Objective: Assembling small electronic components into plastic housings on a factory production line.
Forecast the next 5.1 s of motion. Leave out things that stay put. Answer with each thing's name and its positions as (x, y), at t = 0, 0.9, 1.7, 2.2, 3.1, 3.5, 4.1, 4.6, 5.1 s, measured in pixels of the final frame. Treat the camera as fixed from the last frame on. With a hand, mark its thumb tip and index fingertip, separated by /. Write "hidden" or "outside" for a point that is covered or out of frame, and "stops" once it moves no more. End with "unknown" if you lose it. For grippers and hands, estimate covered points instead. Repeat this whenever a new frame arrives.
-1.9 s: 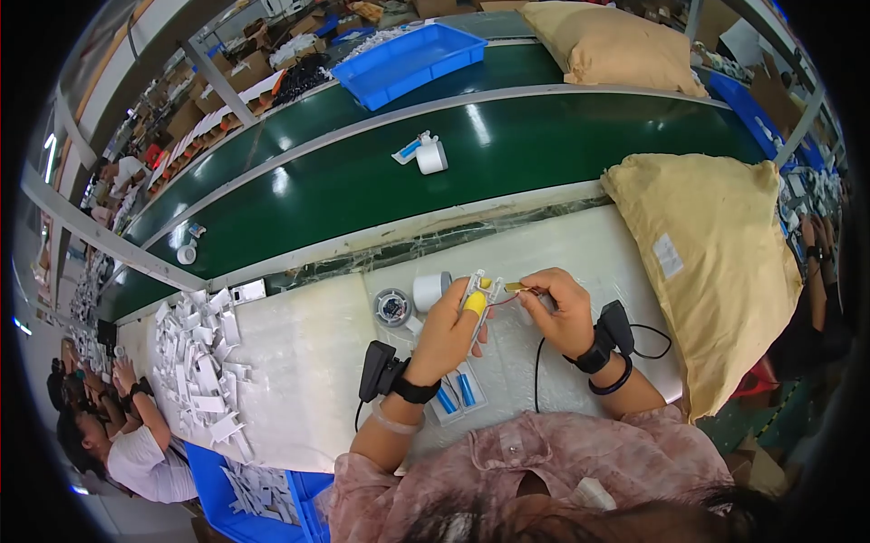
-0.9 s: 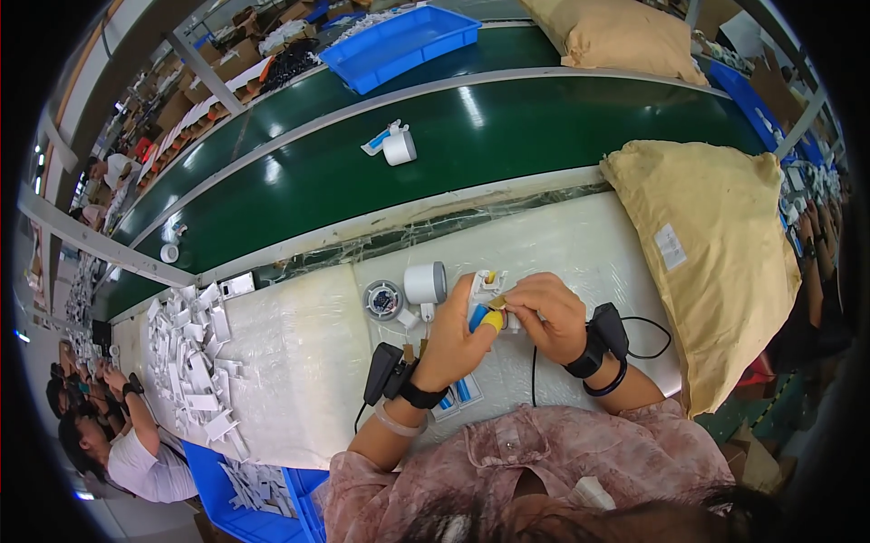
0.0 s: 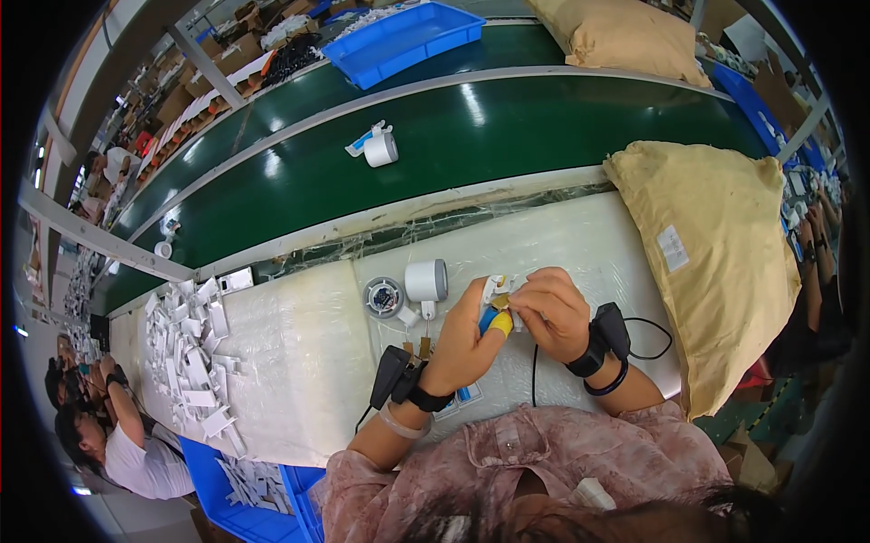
white mini fan with wired battery handle: (495, 300) (496, 300) (476, 307) (424, 190) stops
white mini fan with wired battery handle: (427, 285) (427, 285) (427, 285) (427, 285) (525, 318) (504, 323) (484, 302) stops
left hand: (495, 324)/(501, 280) (500, 318)/(502, 285) (448, 282)/(456, 259) (384, 267)/(386, 231) (504, 319)/(497, 279) (508, 314)/(510, 289) (479, 292)/(496, 279) (489, 312)/(495, 277) (492, 318)/(497, 277)
right hand: (517, 306)/(516, 299) (520, 308)/(518, 302) (514, 278)/(512, 275) (463, 262)/(447, 253) (518, 289)/(509, 267) (519, 287)/(522, 274) (512, 301)/(511, 290) (513, 303)/(513, 297) (511, 305)/(513, 298)

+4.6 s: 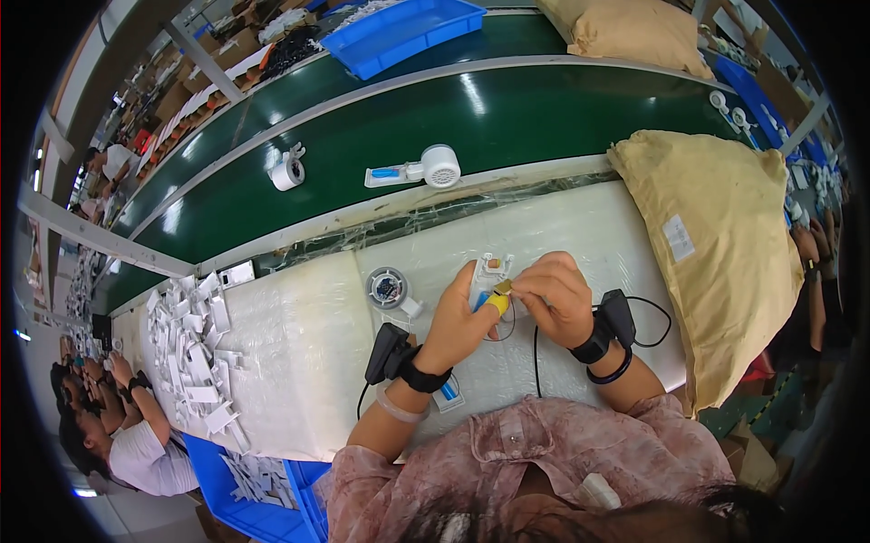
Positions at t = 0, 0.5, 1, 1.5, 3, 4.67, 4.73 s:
white mini fan with wired battery handle: (489, 288) (495, 289) (496, 289) (501, 286) (495, 285) (399, 130) (399, 130)
white mini fan with wired battery handle: (387, 291) (387, 291) (387, 291) (387, 291) (387, 291) (404, 293) (413, 297)
left hand: (495, 302)/(500, 266) (498, 308)/(502, 266) (499, 307)/(504, 268) (507, 297)/(506, 265) (494, 276)/(486, 268) outside/(197, 541) (201, 530)/(208, 536)
right hand: (519, 293)/(519, 286) (517, 295)/(519, 287) (519, 292)/(520, 288) (520, 291)/(522, 285) (510, 307)/(506, 266) (438, 341)/(422, 338) (446, 344)/(432, 336)

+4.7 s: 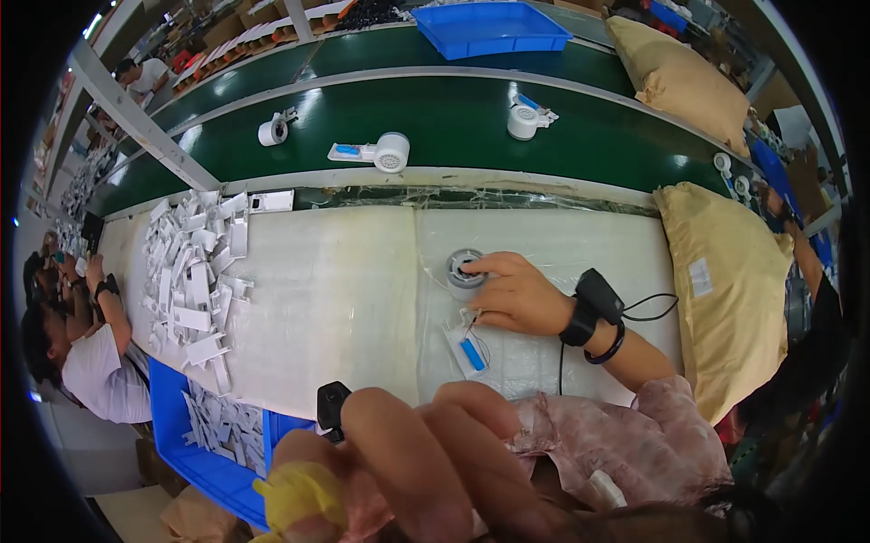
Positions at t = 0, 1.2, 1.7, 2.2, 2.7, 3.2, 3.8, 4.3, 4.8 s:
white mini fan with wired battery handle: (466, 270) (532, 270) (525, 268) (536, 267) (540, 273) (542, 272) (545, 272) (544, 272) (534, 267)
left hand: (255, 504)/(308, 519) (532, 272)/(539, 249) (529, 269)/(534, 250) (533, 284)/(542, 251) (532, 292)/(546, 258) (543, 291)/(546, 268) (552, 277)/(551, 266) (545, 272)/(546, 272) (508, 231)/(534, 243)
right hand: (486, 322)/(477, 311) (552, 310)/(546, 303) (560, 275)/(567, 262) (559, 277)/(563, 271) (558, 283)/(564, 275) (557, 281)/(564, 271) (559, 281)/(566, 273) (555, 282)/(563, 277) (550, 302)/(551, 243)

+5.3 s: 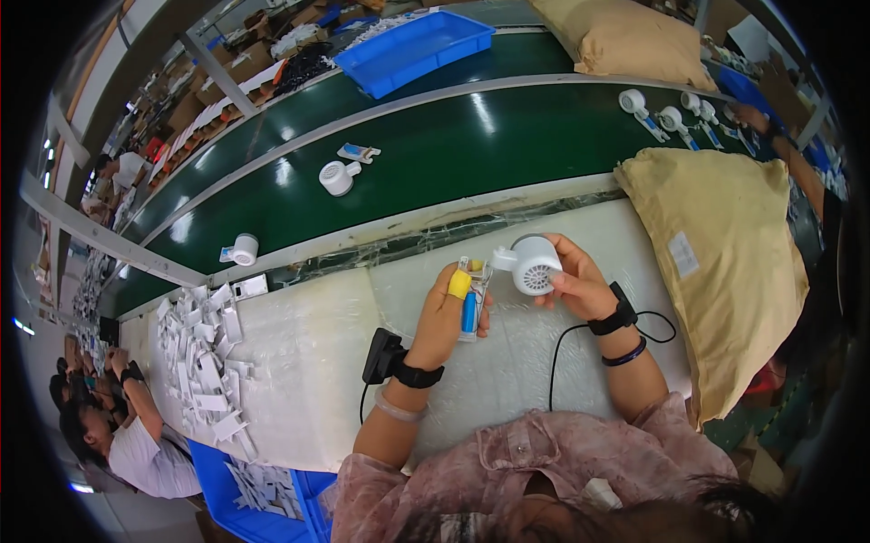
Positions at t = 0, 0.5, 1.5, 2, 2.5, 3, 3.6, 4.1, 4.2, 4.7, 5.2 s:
white mini fan with wired battery handle: (506, 274) (519, 298) (510, 296) (500, 305) (460, 277) (454, 272) (375, 235) (380, 242) (392, 238) (400, 229) (396, 253)
white plastic handle cover: (250, 286) (250, 286) (250, 286) (250, 286) (250, 286) (250, 286) (250, 286) (250, 286) (251, 289) (248, 311) (419, 273)
left hand: (465, 279)/(480, 269) (496, 296)/(515, 306) (495, 295)/(511, 298) (495, 288)/(504, 277) (454, 267)/(458, 249) (461, 266)/(447, 253) (376, 253)/(386, 233) (373, 237)/(389, 230) (384, 233)/(399, 227) (389, 235)/(400, 227) (374, 240)/(383, 231)
right hand: (553, 275)/(533, 241) (542, 279)/(532, 247) (519, 283)/(509, 250) (508, 309)/(501, 254) (501, 310)/(488, 283) (477, 336)/(473, 289) (286, 345)/(269, 329) (273, 282)/(270, 267) (265, 281)/(269, 268) (270, 313)/(262, 298) (454, 299)/(453, 268)

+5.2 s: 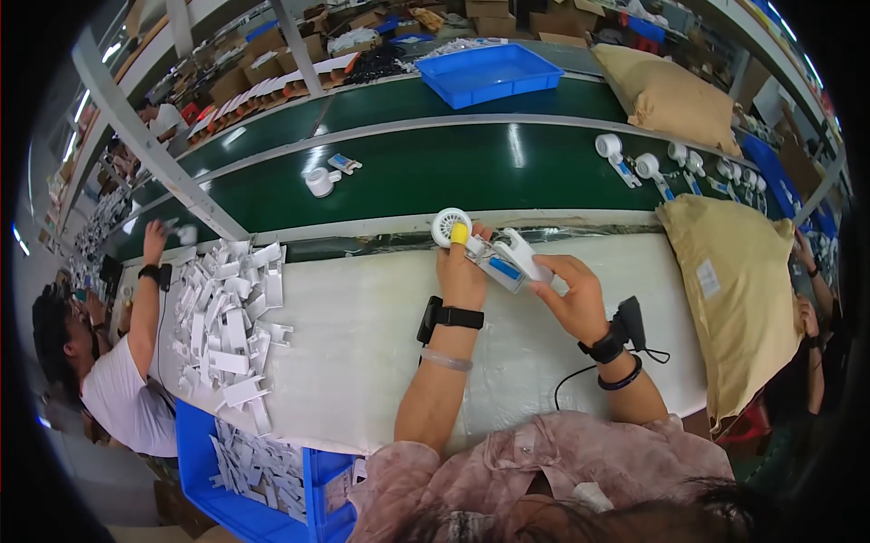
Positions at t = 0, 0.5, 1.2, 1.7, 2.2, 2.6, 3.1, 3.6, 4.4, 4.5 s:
white mini fan with wired battery handle: (473, 244) (499, 245) (502, 240) (506, 240) (507, 242) (513, 242) (514, 241) (511, 244) (411, 167) (416, 173)
white plastic handle cover: (521, 254) (521, 265) (528, 265) (531, 266) (538, 263) (544, 265) (547, 263) (552, 263) (415, 199) (415, 197)
left hand: (458, 228)/(462, 223) (484, 235)/(479, 229) (503, 243)/(482, 225) (502, 241)/(483, 223) (499, 243)/(482, 221) (503, 245)/(482, 219) (506, 244)/(485, 216) (512, 255)/(492, 215) (402, 175)/(389, 154) (405, 177)/(390, 157)
right hand: (534, 287)/(539, 259) (527, 298)/(532, 272) (543, 279)/(537, 265) (539, 281)/(526, 283) (532, 289)/(528, 274) (535, 283)/(525, 277) (534, 285)/(527, 279) (529, 293)/(526, 279) (515, 291)/(516, 274) (516, 290)/(518, 276)

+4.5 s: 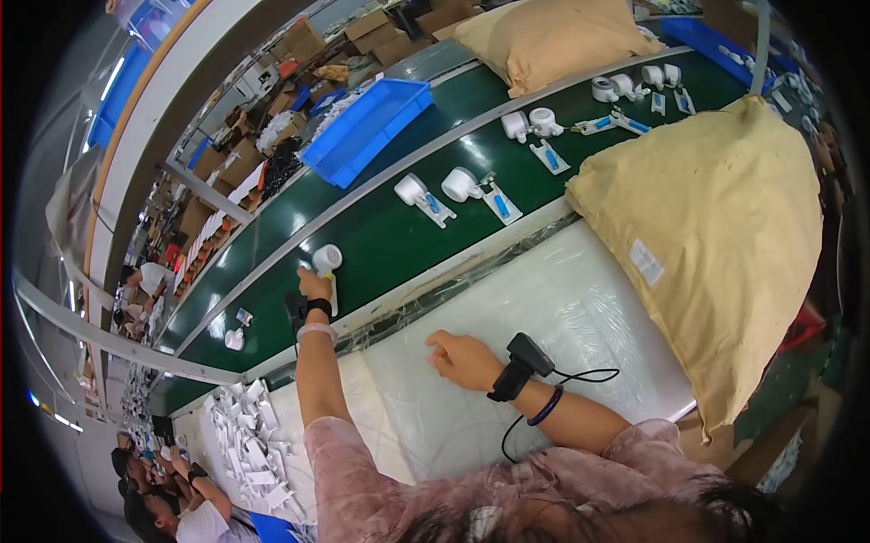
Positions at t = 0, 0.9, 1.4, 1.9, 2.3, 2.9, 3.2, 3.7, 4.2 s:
white mini fan with wired battery handle: (329, 271) (296, 292) stops
white plastic handle cover: (333, 297) (290, 313) stops
white mini fan with wired battery handle: (420, 197) (422, 284) (436, 371) (420, 383) (388, 370) (396, 378) stops
left hand: (326, 276)/(306, 266) (417, 269)/(426, 272) (436, 365)/(434, 336) (439, 355)/(429, 327) (414, 357)/(418, 341) (431, 366)/(429, 343) (438, 370)/(430, 344) (440, 374)/(433, 347) (439, 374)/(436, 349)
right hand: (431, 359)/(430, 343) (456, 318)/(447, 290) (446, 336)/(445, 320) (447, 348)/(441, 345) (452, 362)/(453, 354) (449, 356)/(439, 351) (448, 362)/(439, 359) stops

